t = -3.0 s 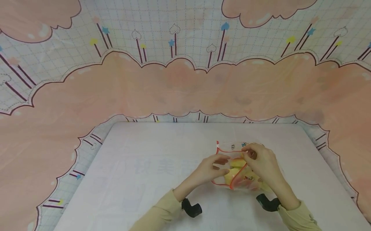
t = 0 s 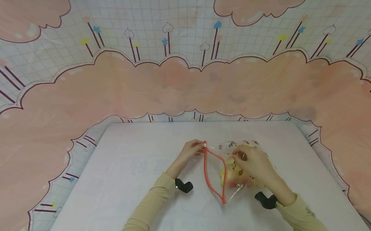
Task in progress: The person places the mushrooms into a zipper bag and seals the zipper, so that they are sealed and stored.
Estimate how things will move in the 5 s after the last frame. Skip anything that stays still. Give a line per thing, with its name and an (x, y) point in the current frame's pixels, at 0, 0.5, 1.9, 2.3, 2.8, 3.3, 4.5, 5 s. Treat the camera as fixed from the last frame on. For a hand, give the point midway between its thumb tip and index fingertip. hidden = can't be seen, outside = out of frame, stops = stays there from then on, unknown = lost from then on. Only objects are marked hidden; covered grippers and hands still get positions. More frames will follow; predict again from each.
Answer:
right hand: (228, 157) (226, 143) (201, 139) (200, 143) (201, 142) (203, 139) stops

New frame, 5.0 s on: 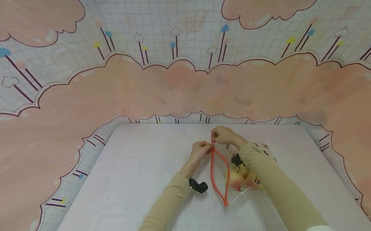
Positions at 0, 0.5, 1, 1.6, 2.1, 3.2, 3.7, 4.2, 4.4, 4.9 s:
left hand: (209, 146) (211, 149) (212, 150) (212, 152) (213, 155) (213, 160) (214, 161) (215, 161) (215, 162) (216, 165)
right hand: (210, 140) (210, 139) (211, 138) (212, 138) (212, 138) (213, 138) (213, 137) (214, 135) stops

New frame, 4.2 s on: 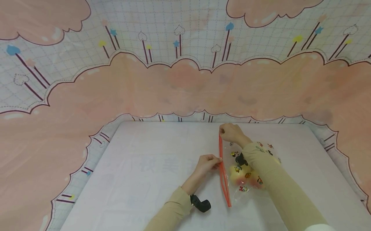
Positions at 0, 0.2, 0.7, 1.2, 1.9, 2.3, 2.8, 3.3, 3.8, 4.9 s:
left hand: (218, 161) (218, 162) (218, 165) (219, 169) (219, 172) (219, 173) (219, 176) (220, 179) (220, 181) (220, 186)

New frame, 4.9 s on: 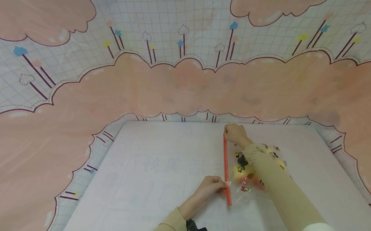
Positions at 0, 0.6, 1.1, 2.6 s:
left hand: (223, 187) (223, 191) (223, 194) (224, 201)

